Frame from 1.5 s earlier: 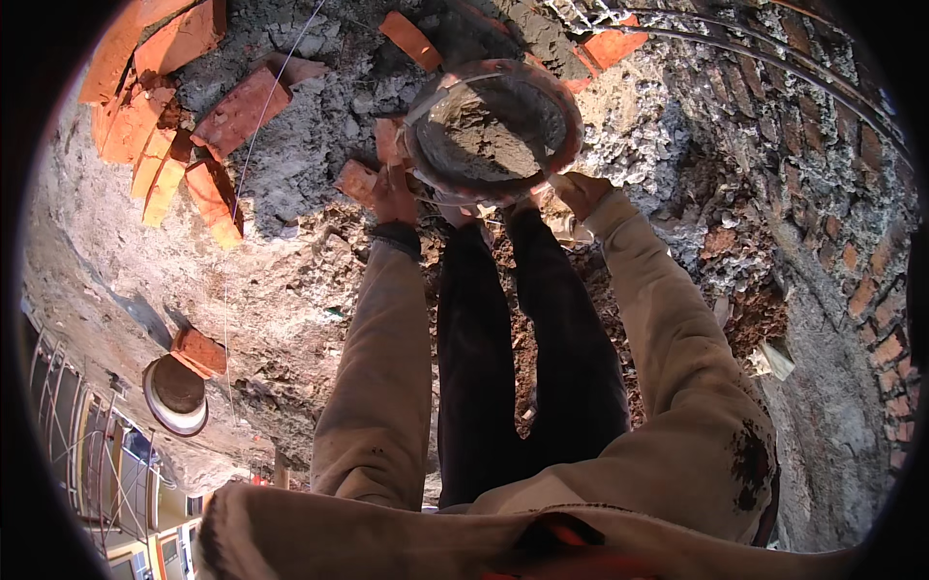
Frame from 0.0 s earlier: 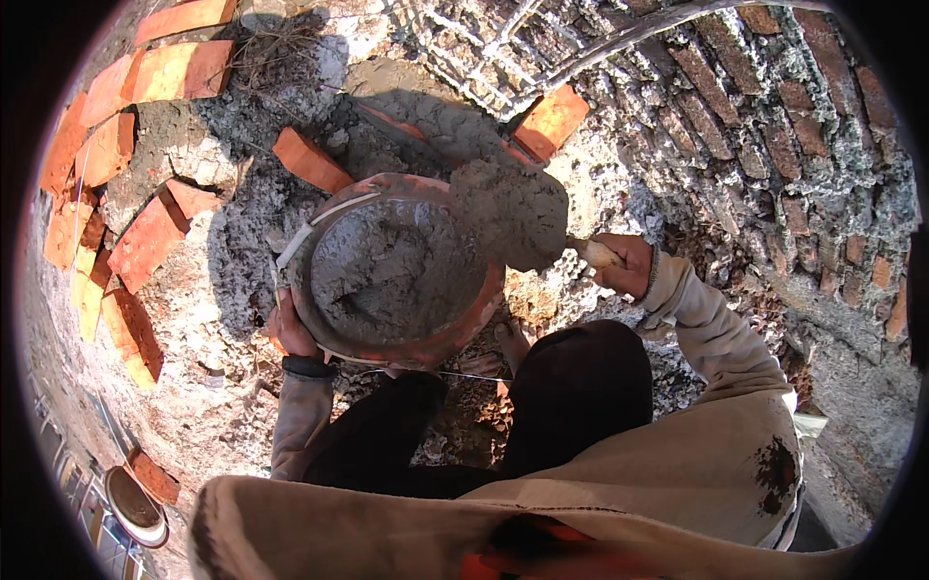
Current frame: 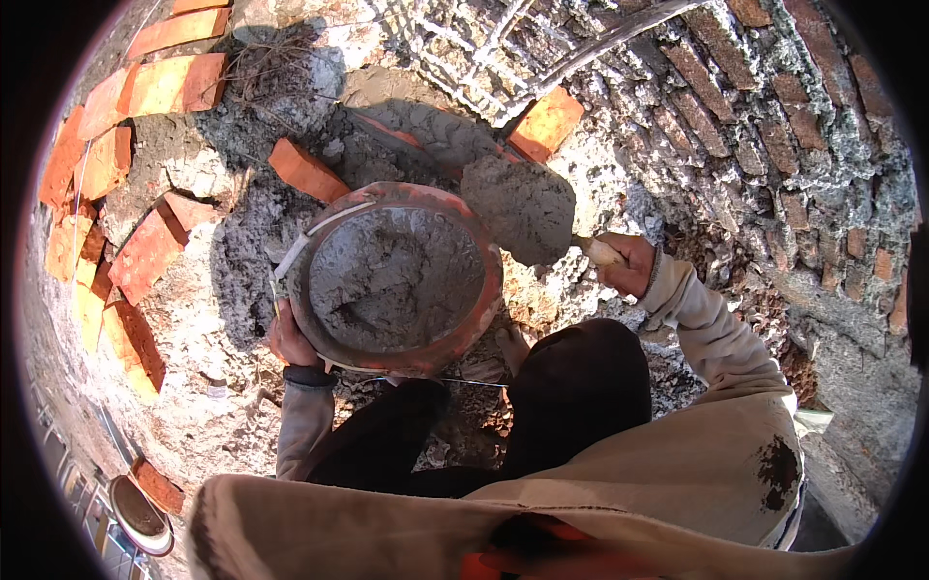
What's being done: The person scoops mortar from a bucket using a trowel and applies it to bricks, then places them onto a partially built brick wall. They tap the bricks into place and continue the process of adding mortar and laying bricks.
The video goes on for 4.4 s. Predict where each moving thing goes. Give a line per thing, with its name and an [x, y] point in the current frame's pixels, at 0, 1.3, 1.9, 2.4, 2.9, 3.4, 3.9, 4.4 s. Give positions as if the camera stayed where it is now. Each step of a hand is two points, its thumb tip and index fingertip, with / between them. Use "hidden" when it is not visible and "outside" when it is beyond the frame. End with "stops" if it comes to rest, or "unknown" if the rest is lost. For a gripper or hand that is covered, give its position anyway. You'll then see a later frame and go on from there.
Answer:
wooden-handled trowel: [546, 226] [595, 116] [588, 140] [584, 181] [517, 173] [474, 278] [550, 130] [558, 181]
left hand: [275, 300]/[297, 298] [267, 311]/[282, 290] [271, 307]/[286, 291] [271, 306]/[290, 299] [274, 293]/[295, 281] [284, 288]/[302, 277] [271, 295]/[292, 277] [265, 303]/[281, 279]
right hand: [595, 272]/[588, 261] [612, 172]/[615, 148] [612, 201]/[621, 175] [565, 234]/[586, 215] [580, 223]/[570, 193] [526, 282]/[520, 271] [617, 144]/[595, 125] [572, 236]/[582, 216]

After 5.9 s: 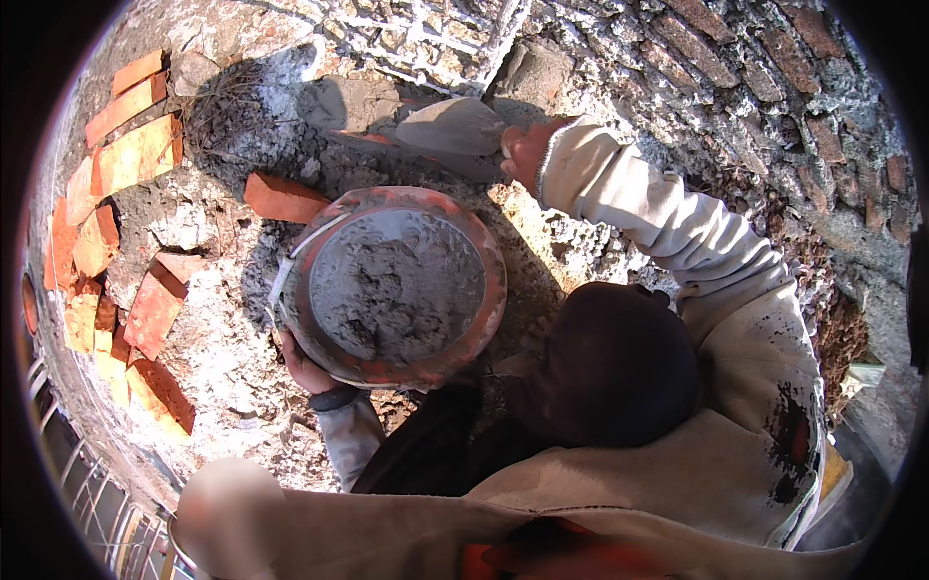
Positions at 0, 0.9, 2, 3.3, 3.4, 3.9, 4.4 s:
wooden-handled trowel: [464, 132] [557, 192] [560, 136] [432, 245] [445, 230] stops
orange brick: [285, 199] [285, 199] [285, 199] [285, 199] [285, 199] [274, 167] [573, 51]
left hand: [281, 336]/[293, 306] [282, 336]/[295, 312] [286, 355]/[297, 323] [293, 351]/[316, 334] [281, 343]/[299, 328] [250, 312]/[238, 298] [503, 155]/[485, 75]
right hand: [511, 164]/[529, 148] [584, 252]/[577, 240] [570, 164]/[563, 167] [452, 220]/[413, 160] [362, 170]/[339, 123] [274, 158]/[282, 108] [718, 5]/outside

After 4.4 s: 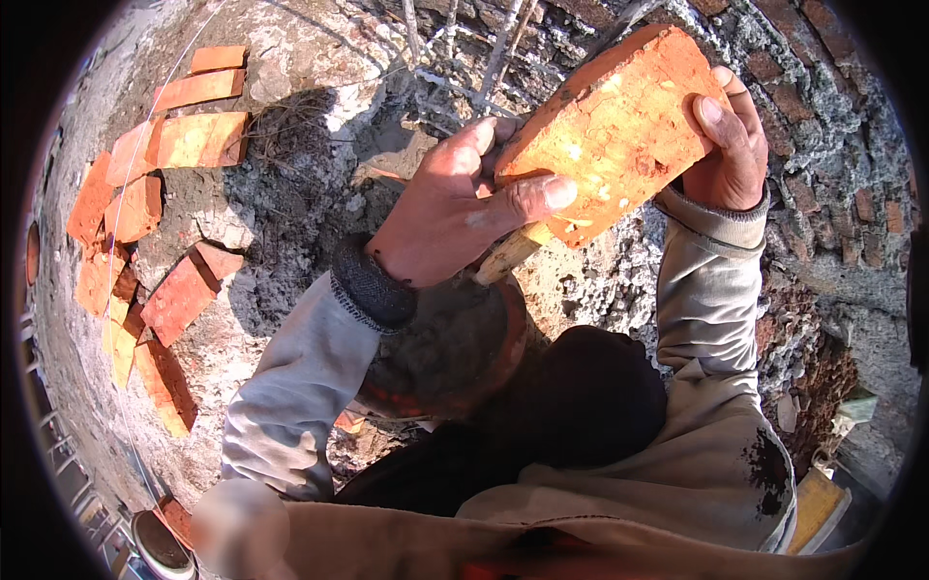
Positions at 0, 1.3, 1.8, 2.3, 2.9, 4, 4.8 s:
orange brick: [610, 135] [616, 261] [594, 260] [596, 258] [587, 222] [532, 192] [542, 192]
red brick with gray stain: [179, 299] [187, 295] [161, 288] [202, 329] [261, 367] [279, 365] [328, 343]
left hand: [572, 197]/[548, 146] [212, 306]/[175, 250] [171, 296]/[130, 260] [196, 319]/[186, 276] [215, 332]/[229, 297] [238, 343]/[246, 312] [274, 314]/[291, 288]
right hand: [702, 99]/[695, 63] [629, 255]/[632, 235] [587, 293]/[617, 253] [610, 258]/[598, 246] [613, 226]/[589, 210] [533, 197]/[540, 203] [557, 190]/[569, 201]

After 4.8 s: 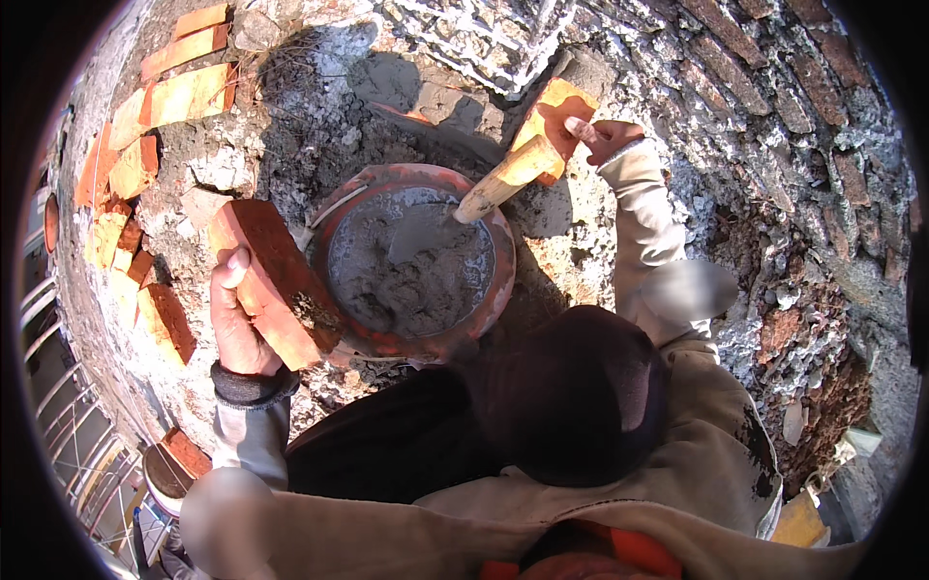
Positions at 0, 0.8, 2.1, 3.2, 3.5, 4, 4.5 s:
wooden-handled trowel: [464, 212] [464, 212] [477, 222] [491, 92] [477, 108] [549, 191] [462, 170]
red brick with gray stain: [274, 283] [412, 114] [427, 115] [450, 109] stops
left hand: [230, 254]/[255, 226] [210, 242]/[246, 207] [285, 194]/[298, 179] [457, 137]/[407, 112] [474, 142]/[421, 117] [412, 159]/[368, 131] [302, 266]/[309, 257]
right hand: [568, 127]/[584, 141] [475, 132]/[448, 73] [571, 212]/[569, 200] [542, 203]/[540, 144] [536, 204]/[531, 147] [600, 276]/[595, 243] [497, 213]/[493, 192]

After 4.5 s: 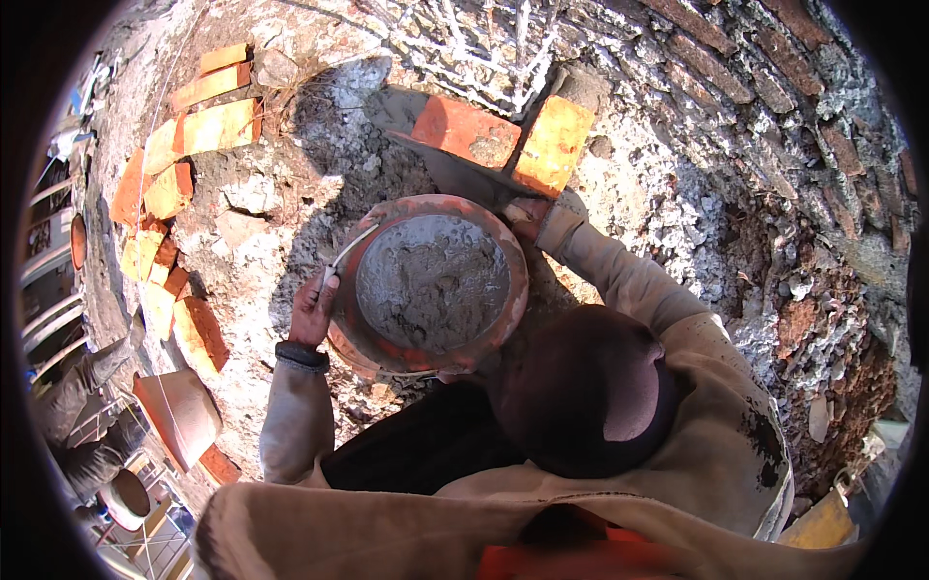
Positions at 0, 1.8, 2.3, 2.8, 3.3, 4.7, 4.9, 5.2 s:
wooden-handled trowel: [479, 188] [636, 108] [586, 155] [502, 106] [484, 229] hidden hidden hidden
orange half brick: [224, 58] [224, 58] [224, 58] [224, 58] [224, 58] [240, 58] [244, 36] [285, 8]
left hand: [333, 281]/[339, 273] [329, 292]/[335, 281] [229, 235]/[223, 236] [161, 264]/[142, 282] [161, 234]/[142, 261] [185, 255]/[154, 269] [185, 254]/[155, 267] [188, 247]/[157, 254]
right hand: [514, 228]/[510, 209] [653, 182]/[628, 168] [632, 220]/[630, 202] [573, 158]/[548, 131] [481, 263]/[443, 243] [240, 40]/[273, 22] [252, 26]/[274, 21] [289, 7]/[291, 14]

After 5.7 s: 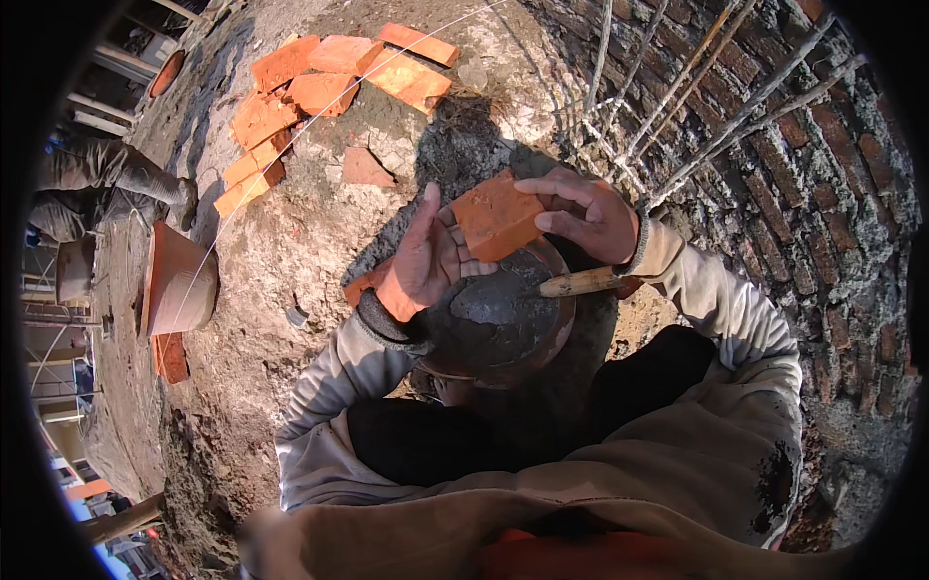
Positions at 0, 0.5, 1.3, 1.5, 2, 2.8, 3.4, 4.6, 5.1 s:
wooden-handled trowel: [534, 291] [534, 291] [534, 291] [534, 291] [534, 291] [563, 292] [673, 258] [674, 252] [704, 230]
orange half brick: [498, 215] [719, 280] [670, 223] [673, 224] [671, 222] [679, 225] stops
left hand: [447, 200]/[470, 206] [583, 306]/[584, 286] [542, 316]/[546, 306] [541, 316]/[544, 307] [542, 318]/[546, 308] [539, 250]/[539, 232] [626, 293]/[623, 242] [637, 290]/[626, 253] [666, 258]/[665, 224]
right hand: [546, 205]/[530, 165] [722, 288]/[720, 275] [683, 225]/[676, 235] [684, 225]/[678, 234] [675, 231]/[672, 239] [648, 312]/[638, 285] [675, 329]/[670, 322] [685, 312]/[677, 314] [706, 306]/[718, 274]

